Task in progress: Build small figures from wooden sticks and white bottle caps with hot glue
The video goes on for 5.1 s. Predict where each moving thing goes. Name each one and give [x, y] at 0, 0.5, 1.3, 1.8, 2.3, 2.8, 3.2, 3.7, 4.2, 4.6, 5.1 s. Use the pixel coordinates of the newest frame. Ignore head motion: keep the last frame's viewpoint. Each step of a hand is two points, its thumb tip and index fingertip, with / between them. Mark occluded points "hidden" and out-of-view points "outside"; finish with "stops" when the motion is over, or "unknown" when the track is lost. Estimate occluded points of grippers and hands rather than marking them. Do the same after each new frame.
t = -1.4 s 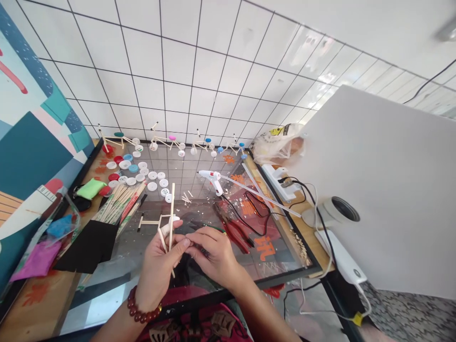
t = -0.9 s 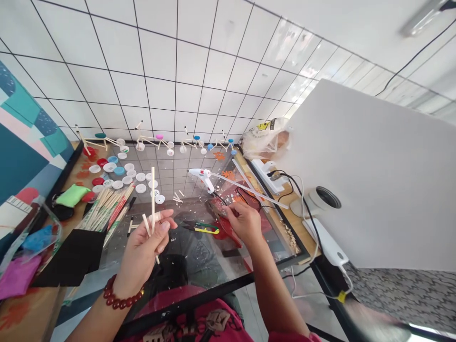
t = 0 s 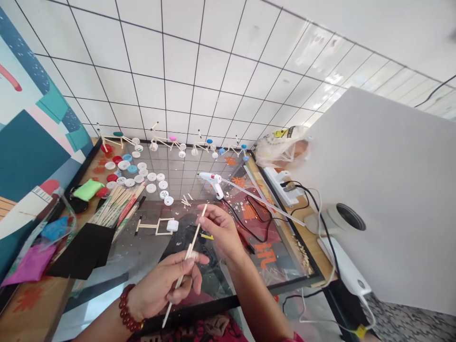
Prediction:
long wooden stick: [185, 264] [178, 285] [177, 239] [179, 246] [179, 245] [185, 245] [174, 258] [185, 263] [185, 263] [191, 264] [189, 255]
shorter wooden stick: [184, 266] [183, 267] [170, 233] [174, 240] [171, 242] [179, 238] [120, 223] [146, 230] [148, 228] [148, 229] [174, 234]
left hand: [197, 253]/[205, 258] [199, 246]/[198, 259] [175, 216]/[179, 206] [177, 229]/[187, 219] [180, 234]/[188, 222] [181, 235]/[186, 225] [123, 218]/[126, 204] [148, 219]/[151, 208] [149, 216]/[155, 207] [151, 219]/[156, 210] [179, 232]/[182, 226]
right hand: [197, 218]/[196, 209] [193, 235]/[186, 229] [180, 261]/[175, 262] [183, 263]/[183, 277] [186, 259]/[184, 274] [188, 259]/[183, 268] [192, 266]/[191, 264] [207, 260]/[206, 253] [208, 261]/[208, 255] [204, 268]/[203, 275] [190, 262]/[193, 270]

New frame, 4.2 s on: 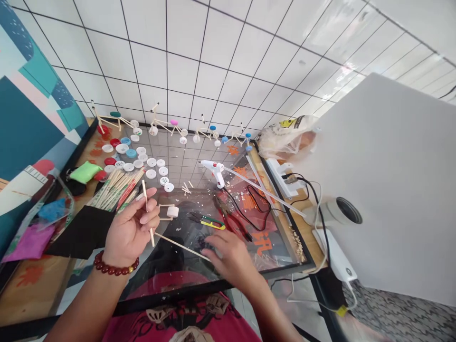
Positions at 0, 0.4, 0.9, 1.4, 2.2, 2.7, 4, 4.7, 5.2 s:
long wooden stick: [185, 248] [189, 249] [186, 242] [176, 247] [169, 266] [171, 264] [181, 231] [197, 240] [191, 242]
shorter wooden stick: [148, 214] [148, 215] [175, 220] [176, 237] [180, 245] [181, 245] [182, 228] [154, 215] [178, 221]
left hand: [149, 202]/[155, 192] [151, 205]/[157, 196] [180, 219]/[183, 213] [184, 223]/[183, 217] [191, 235]/[190, 232] [192, 235]/[191, 235] [188, 237]/[187, 231] [161, 219]/[162, 212] [182, 218]/[185, 213]
right hand: [207, 246]/[207, 241] [203, 253]/[202, 259] [190, 247]/[192, 254] [180, 248]/[183, 255] [193, 222]/[187, 221] [194, 222]/[188, 220] [181, 286]/[181, 267] [194, 231]/[190, 228] [197, 219]/[196, 209]

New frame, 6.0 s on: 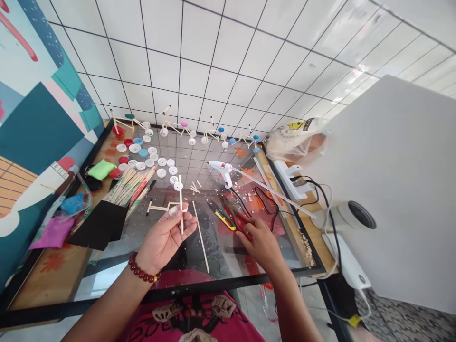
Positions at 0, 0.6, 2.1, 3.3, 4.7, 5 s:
shorter wooden stick: [181, 204] [189, 204] [175, 246] [186, 229] [193, 226] [205, 228]
red-handled pliers: [237, 217] [238, 234] [212, 229] [192, 254] [202, 250] [225, 247]
left hand: [183, 214]/[185, 206] [194, 217]/[196, 216] [168, 253]/[177, 254] [183, 237]/[175, 250] [186, 244]/[184, 250] [177, 238]/[173, 242]
right hand: [238, 230]/[242, 233] [239, 260]/[231, 255] [217, 255]/[206, 236] [203, 290]/[189, 272] [209, 283]/[196, 268] [218, 277]/[208, 254]

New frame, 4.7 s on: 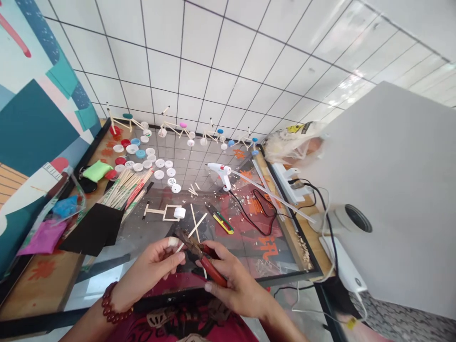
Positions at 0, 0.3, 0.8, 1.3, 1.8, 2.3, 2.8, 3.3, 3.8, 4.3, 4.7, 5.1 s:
shorter wooden stick: [192, 231] [204, 234] [198, 234] [183, 250] [179, 250] [185, 245] [186, 245] [189, 237] stops
red-handled pliers: [202, 259] [221, 257] [205, 261] [196, 268] [194, 266] [199, 266] [202, 265] [203, 260] stops
left hand: [185, 251]/[182, 256] [176, 244]/[172, 248] [190, 247]/[187, 254] [182, 253]/[179, 271] [177, 254]/[176, 272] [182, 249]/[184, 266] [188, 250]/[183, 269] [188, 244]/[192, 244] [191, 251]/[186, 270] [186, 250]/[183, 264] [189, 248]/[183, 260] [188, 249]/[186, 261]
right hand: [208, 291]/[195, 275] [218, 285]/[207, 260] [211, 295]/[202, 284] [203, 311]/[193, 293] [200, 312]/[185, 281] [209, 304]/[196, 295] [216, 296]/[201, 293] [220, 283]/[206, 252] [225, 288]/[204, 250] [222, 294]/[202, 246] [222, 295]/[203, 245] [220, 298]/[200, 248]

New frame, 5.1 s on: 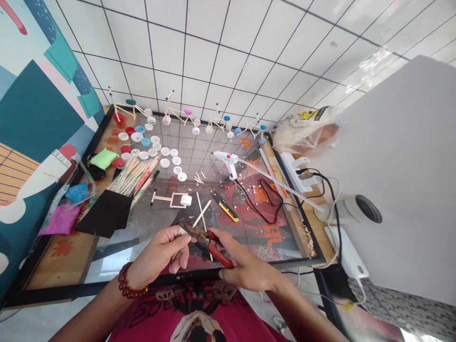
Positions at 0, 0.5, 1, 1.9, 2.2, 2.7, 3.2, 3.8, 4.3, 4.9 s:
shorter wooden stick: [195, 223] [196, 221] [197, 221] [200, 231] [198, 218] [203, 213] [197, 222] [201, 219] [202, 222] [203, 216]
red-handled pliers: [209, 244] [209, 243] [211, 242] [208, 247] [209, 236] [217, 225] [213, 232] [216, 233] [218, 238] [217, 235]
left hand: [195, 233]/[193, 244] [193, 229]/[193, 242] [197, 232]/[188, 252] [192, 237]/[182, 265] [198, 230]/[195, 249] [207, 221]/[205, 230] [201, 228]/[205, 238] [203, 228]/[207, 235] [201, 230]/[208, 244] [204, 227]/[206, 239]
right hand: [225, 277]/[206, 232] [224, 272]/[206, 234] [227, 275]/[206, 232] [224, 256]/[209, 227] [226, 256]/[208, 227] [224, 242]/[212, 221] [229, 259]/[212, 218] [229, 259]/[211, 220] [234, 262]/[217, 235] [230, 252]/[217, 230]

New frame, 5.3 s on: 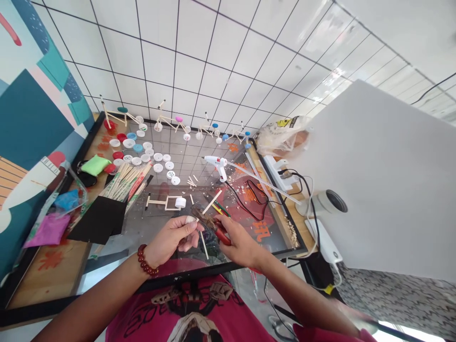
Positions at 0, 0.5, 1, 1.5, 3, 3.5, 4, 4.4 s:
shorter wooden stick: [204, 212] [202, 215] [211, 211] [206, 207] hidden hidden [105, 307] [175, 215]
red-handled pliers: [214, 226] [210, 228] [218, 228] [215, 223] [218, 225] [219, 225] [216, 226] [231, 227]
left hand: [200, 222]/[201, 231] [197, 221]/[190, 239] [204, 220]/[201, 233] [200, 215]/[204, 222] [130, 284]/[130, 288] unknown
right hand: [224, 244]/[212, 225] [219, 247]/[216, 238] [217, 240]/[221, 235] [218, 234]/[215, 230] [218, 232]/[223, 223] [219, 232]/[223, 222] [216, 232]/[218, 220] [187, 226]/[182, 225]

